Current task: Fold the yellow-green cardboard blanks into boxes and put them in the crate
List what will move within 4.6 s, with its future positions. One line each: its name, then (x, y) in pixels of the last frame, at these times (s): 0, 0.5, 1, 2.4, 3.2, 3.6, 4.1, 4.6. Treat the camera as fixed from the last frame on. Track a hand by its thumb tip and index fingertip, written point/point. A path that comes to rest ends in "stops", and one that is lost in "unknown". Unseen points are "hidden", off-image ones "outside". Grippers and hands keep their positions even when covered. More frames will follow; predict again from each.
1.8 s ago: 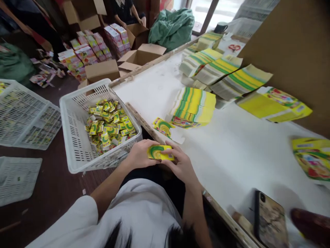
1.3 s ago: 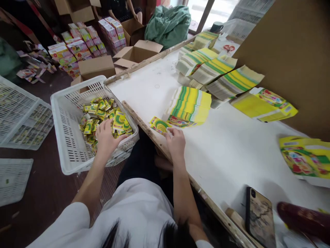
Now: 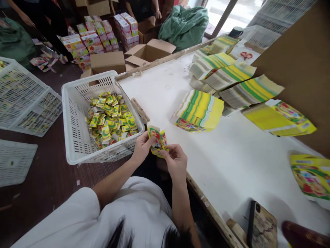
yellow-green cardboard box: (157, 141) (166, 142) (166, 153) (164, 149) (128, 116) hidden hidden hidden
stack of yellow-green cardboard blanks: (199, 111) (199, 111) (199, 111) (199, 111) (199, 111) (197, 112) (196, 117) (194, 120)
left hand: (157, 136)/(158, 136) (166, 158)/(162, 130) (166, 164)/(171, 142) (161, 158)/(165, 144) (134, 127)/(123, 110) (148, 141)/(148, 131) (148, 143)/(148, 134) (151, 147)/(152, 138)
right hand: (160, 149)/(165, 149) (176, 149)/(170, 147) (178, 150)/(175, 136) (163, 158)/(161, 147) (181, 142)/(188, 130) (187, 129)/(196, 117) (189, 132)/(195, 122) (190, 132)/(192, 124)

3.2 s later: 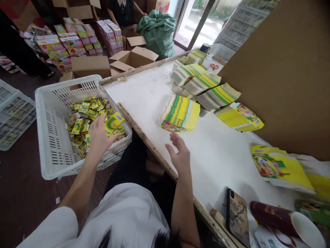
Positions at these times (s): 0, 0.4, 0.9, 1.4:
stack of yellow-green cardboard blanks: (180, 113) (179, 114) (178, 120) (176, 122)
left hand: (121, 132)/(109, 115) (136, 145)/(135, 135) (135, 147)/(136, 138) (138, 150)/(139, 141)
right hand: (166, 143)/(172, 132) (172, 131)/(178, 119) (173, 133)/(178, 124) (174, 133)/(176, 126)

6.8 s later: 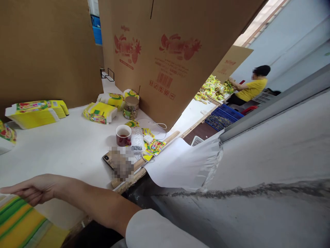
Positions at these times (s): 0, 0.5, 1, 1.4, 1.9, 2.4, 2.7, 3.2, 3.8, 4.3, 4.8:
stack of yellow-green cardboard blanks: (26, 226) (22, 235) (18, 243) outside outside outside outside outside outside outside outside

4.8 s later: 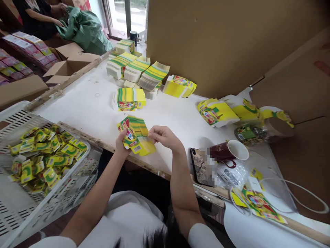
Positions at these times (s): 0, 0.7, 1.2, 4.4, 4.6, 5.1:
stack of yellow-green cardboard blanks: (136, 135) (129, 129) (128, 130) (133, 134) (131, 136) (134, 138)
left hand: (128, 128)/(133, 125) (121, 127)/(127, 121) (121, 128)/(129, 119) (124, 128)/(130, 124) (125, 129)/(131, 126) (130, 132)/(133, 129)
right hand: (148, 135)/(151, 139) (168, 175)/(168, 178) (182, 197)/(184, 195) unknown

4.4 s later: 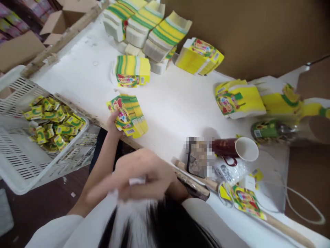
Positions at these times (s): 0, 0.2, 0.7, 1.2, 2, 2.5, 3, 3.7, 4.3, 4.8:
stack of yellow-green cardboard blanks: (128, 115) (126, 117) (130, 119) (129, 123) (134, 119) (124, 132) (115, 132) (126, 108) (118, 107) (119, 108)
left hand: (118, 108)/(126, 103) (119, 109)/(127, 106) (124, 113)/(130, 110) (123, 114)/(130, 109) (107, 107)/(110, 105) (109, 97)/(127, 118) unknown

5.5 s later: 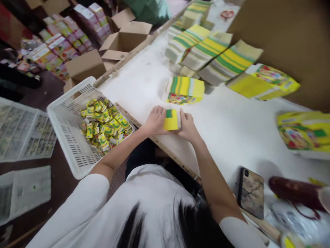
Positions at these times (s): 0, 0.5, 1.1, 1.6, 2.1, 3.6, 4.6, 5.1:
stack of yellow-green cardboard blanks: (170, 120) (176, 118) (177, 117) (177, 118) (175, 116) (178, 122) stops
left hand: (173, 135)/(167, 112) (172, 129)/(169, 107) (171, 129)/(169, 106) (171, 129)/(169, 106) (172, 126)/(169, 106) (174, 129)/(172, 109) stops
right hand: (168, 131)/(180, 108) (191, 130)/(193, 119) (189, 135)/(184, 127) (188, 131)/(184, 130) (183, 127)/(182, 125) (187, 139)/(187, 132) (187, 134)/(184, 135) (185, 133)/(183, 135)

